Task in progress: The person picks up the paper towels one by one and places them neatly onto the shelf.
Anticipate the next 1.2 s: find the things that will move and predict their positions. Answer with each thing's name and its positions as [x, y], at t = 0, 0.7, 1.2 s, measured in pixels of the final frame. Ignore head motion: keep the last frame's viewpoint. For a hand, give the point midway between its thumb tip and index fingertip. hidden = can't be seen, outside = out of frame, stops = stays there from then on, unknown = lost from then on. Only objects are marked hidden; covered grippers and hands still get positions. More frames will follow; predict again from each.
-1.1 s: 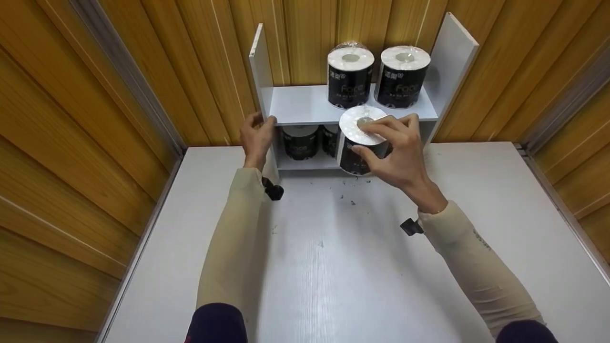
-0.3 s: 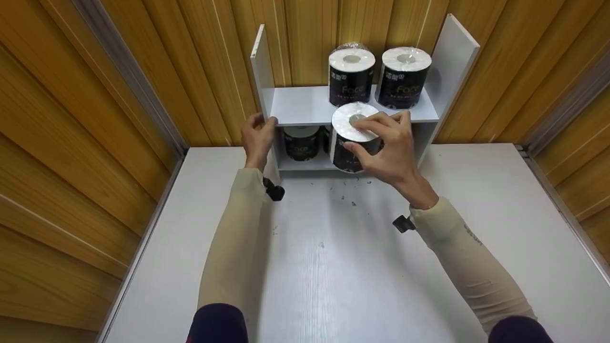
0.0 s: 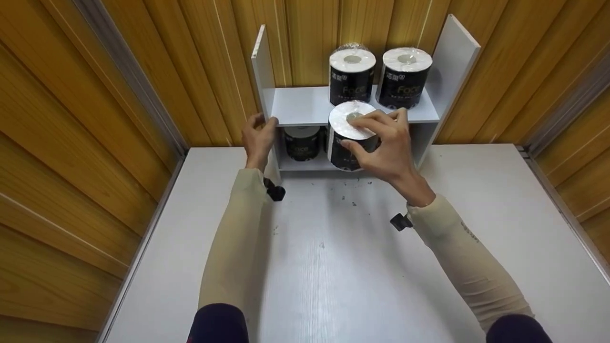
paper roll in black wrapper: [352, 135] [342, 130] [336, 125]
right hand: [350, 135] [339, 129] [333, 124]

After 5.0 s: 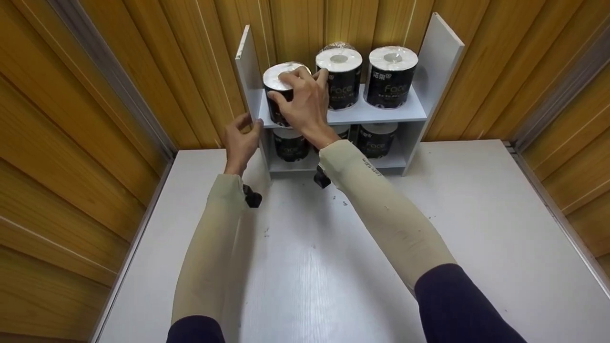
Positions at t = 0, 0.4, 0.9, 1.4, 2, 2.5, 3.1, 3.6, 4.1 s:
paper roll in black wrapper: [287, 93] [287, 92] [286, 92] [287, 92] [287, 92] [287, 89] [286, 86] [285, 82] [285, 80]
right hand: [278, 87] [278, 84] [281, 87] [285, 91] [287, 96] [289, 93] [292, 93] [291, 90] [290, 88]

